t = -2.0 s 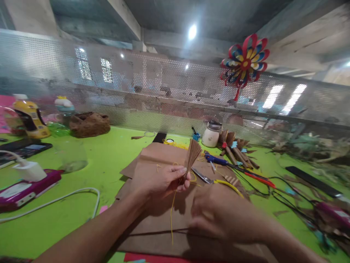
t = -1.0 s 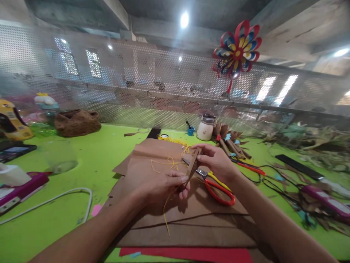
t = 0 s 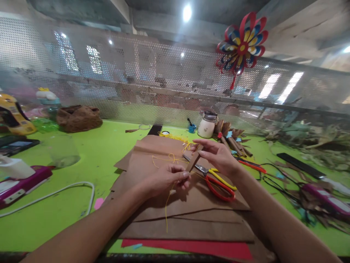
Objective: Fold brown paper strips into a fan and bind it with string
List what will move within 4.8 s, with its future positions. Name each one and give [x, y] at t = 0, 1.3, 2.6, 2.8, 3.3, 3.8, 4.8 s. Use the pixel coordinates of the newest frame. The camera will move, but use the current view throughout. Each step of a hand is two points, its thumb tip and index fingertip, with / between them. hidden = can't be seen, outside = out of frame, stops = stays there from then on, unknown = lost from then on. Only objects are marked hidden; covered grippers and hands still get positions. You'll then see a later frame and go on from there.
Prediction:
pleated brown paper fan: [192, 161] [198, 164] [198, 160] [194, 156] [188, 151] [188, 151] [184, 157]
length of yellow string: [167, 203] [175, 210] [191, 177] [190, 168] [206, 155] [185, 182] [185, 187]
left hand: [190, 174]/[190, 183] [183, 174]/[184, 187] [184, 170]/[186, 181] [183, 166]/[187, 178] [184, 164]/[182, 165] [185, 164]/[184, 166] [191, 176]/[191, 163]
right hand: [200, 153]/[194, 141] [206, 152]/[199, 151] [208, 147]/[208, 148] [216, 141]/[217, 143] [237, 143]/[238, 145] [195, 163]/[197, 166] [189, 157]/[195, 162]

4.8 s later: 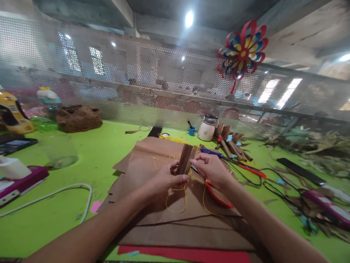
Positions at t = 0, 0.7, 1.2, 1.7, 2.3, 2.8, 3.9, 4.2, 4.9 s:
pleated brown paper fan: [184, 160] [181, 163] [181, 162] [181, 162] [180, 160] [181, 162] [181, 162] [185, 166] [188, 170]
length of yellow string: [185, 191] [182, 194] [182, 194] [182, 194] [182, 194] [182, 194] [178, 196] [177, 199] [175, 201]
left hand: [191, 180]/[191, 166] [188, 169]/[188, 169] [188, 168]/[188, 169] [189, 169]/[188, 169] [188, 169]/[188, 170] [185, 174]/[186, 173] [189, 172]/[183, 181] [191, 173]/[183, 189] [192, 179]/[188, 187]
right hand: [189, 160]/[195, 165] [185, 165]/[188, 169] [185, 164]/[193, 171] [186, 162]/[190, 169] [186, 162]/[189, 169] [185, 165]/[187, 170] [191, 163]/[187, 163] [197, 155]/[194, 158] [201, 153]/[199, 154]

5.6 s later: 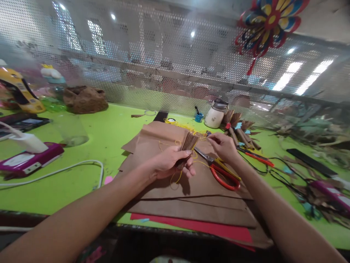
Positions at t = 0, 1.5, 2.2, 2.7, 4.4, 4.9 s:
pleated brown paper fan: [188, 145] [190, 163] [188, 137] [183, 139] [187, 140] [194, 147]
length of yellow string: [179, 175] [189, 166] [179, 170] [184, 168] [187, 170] [190, 172]
left hand: [195, 153]/[190, 161] [196, 163]/[196, 164] [179, 136]/[183, 147] [191, 153]/[192, 153] [190, 146]/[188, 165] unknown
right hand: [209, 140]/[207, 141] [199, 164]/[190, 164] [192, 147]/[194, 156] [185, 151]/[183, 158] [190, 161]/[192, 168] [196, 152]/[190, 136]

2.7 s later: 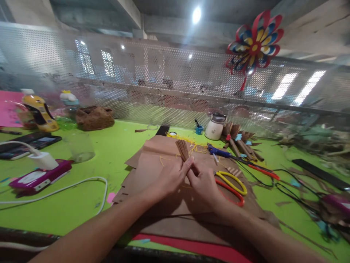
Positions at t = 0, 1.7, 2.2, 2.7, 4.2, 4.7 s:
pleated brown paper fan: [184, 153] [188, 154] [195, 161] [194, 160] [197, 162] [199, 160]
length of yellow string: [186, 183] [189, 185] [192, 186] [194, 187] stops
left hand: [193, 167]/[193, 166] [191, 160]/[189, 179] unknown
right hand: [186, 165]/[185, 172] [193, 175]/[195, 183] [197, 166]/[191, 150] [198, 160]/[195, 154] [202, 151]/[202, 154] [197, 159]/[199, 144]

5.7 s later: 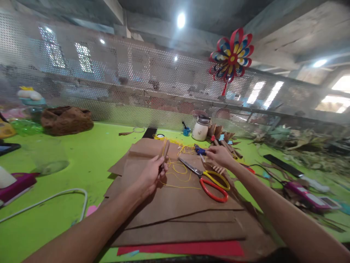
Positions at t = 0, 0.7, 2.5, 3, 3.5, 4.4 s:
blue hot glue gun: [202, 151] [202, 152] [191, 146] [191, 147] [203, 134] [202, 148]
right hand: [207, 152]/[206, 156] [200, 150]/[200, 147] [176, 104]/[175, 106] [193, 147]/[193, 145] [212, 137]/[211, 136] [208, 152]/[205, 149]

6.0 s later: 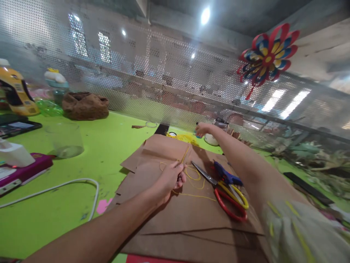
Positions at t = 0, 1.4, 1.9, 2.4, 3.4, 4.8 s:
pleated brown paper fan: [185, 157] [191, 159] [195, 162] [197, 163] stops
length of yellow string: [189, 194] [193, 194] [196, 194] [198, 194] stops
blue hot glue gun: [227, 176] [220, 173] [222, 177] [226, 173] [227, 172] hidden
left hand: [184, 164]/[187, 168] [193, 167]/[194, 171] [195, 168]/[198, 173] [198, 168]/[200, 173] stops
right hand: [194, 126]/[194, 124] [221, 183]/[214, 185] [226, 187]/[218, 189] [228, 182]/[226, 189] [228, 183]/[224, 190] unknown

